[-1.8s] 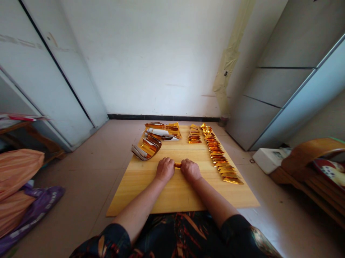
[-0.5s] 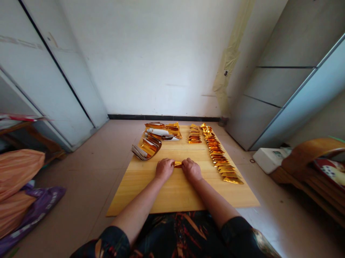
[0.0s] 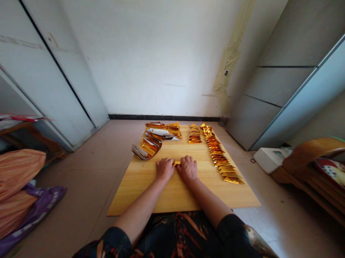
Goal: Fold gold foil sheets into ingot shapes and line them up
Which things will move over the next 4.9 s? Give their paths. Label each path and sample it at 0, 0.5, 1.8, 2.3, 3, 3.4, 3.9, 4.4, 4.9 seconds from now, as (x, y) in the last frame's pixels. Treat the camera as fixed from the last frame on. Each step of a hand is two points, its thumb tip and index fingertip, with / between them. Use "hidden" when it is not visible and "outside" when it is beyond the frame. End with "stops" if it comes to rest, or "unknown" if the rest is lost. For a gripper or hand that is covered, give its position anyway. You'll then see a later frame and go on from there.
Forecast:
folded gold foil ingot: (177, 163) (178, 163) (179, 163) (178, 164) (180, 162) (188, 155) (196, 145) (194, 143) (193, 143)
left hand: (172, 165)/(174, 161) (172, 164)/(175, 160) (173, 166)/(174, 161) (174, 167)/(175, 161) (175, 166)/(176, 162) (174, 166)/(175, 159) (174, 168)/(175, 164) (174, 170)/(176, 166) (175, 170)/(176, 168)
right hand: (179, 164)/(182, 162) (180, 162)/(184, 160) (183, 165)/(183, 159) (182, 167)/(182, 167) (183, 164)/(184, 166) (192, 153)/(192, 156) (200, 144)/(200, 147) (199, 142)/(198, 145) (198, 142)/(197, 144)

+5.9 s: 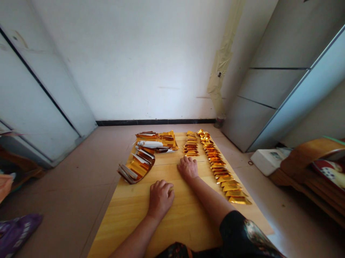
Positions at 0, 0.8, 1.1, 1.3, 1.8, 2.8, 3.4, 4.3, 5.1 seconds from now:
white-backed gold foil sheet: hidden hidden hidden hidden hidden hidden (135, 167) (142, 159) (178, 190)
right hand: (179, 164)/(182, 163) (186, 160)/(189, 157) (187, 161)/(190, 158) (187, 161)/(191, 159) (184, 170)/(187, 170) (181, 179)/(183, 178) (181, 179)/(183, 178) (181, 179)/(182, 178) (185, 173)/(187, 166)

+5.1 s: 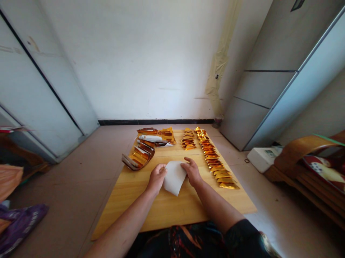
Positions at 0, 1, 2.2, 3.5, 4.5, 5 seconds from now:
white-backed gold foil sheet: (175, 177) (179, 177) (179, 173) stops
left hand: (169, 169)/(167, 167) (166, 185)/(177, 178) (172, 178)/(175, 176) (171, 173)/(172, 162) (174, 173)/(177, 168) (174, 176)/(176, 168)
right hand: (181, 163)/(183, 158) (183, 165)/(179, 158) (184, 179)/(181, 172) (185, 167)/(184, 164) (186, 168)/(186, 169) (184, 171)/(181, 168)

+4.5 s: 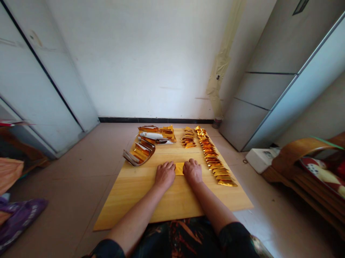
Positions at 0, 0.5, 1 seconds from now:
right hand: (186, 165)/(186, 167) (184, 168)/(181, 165) (181, 171)/(179, 172)

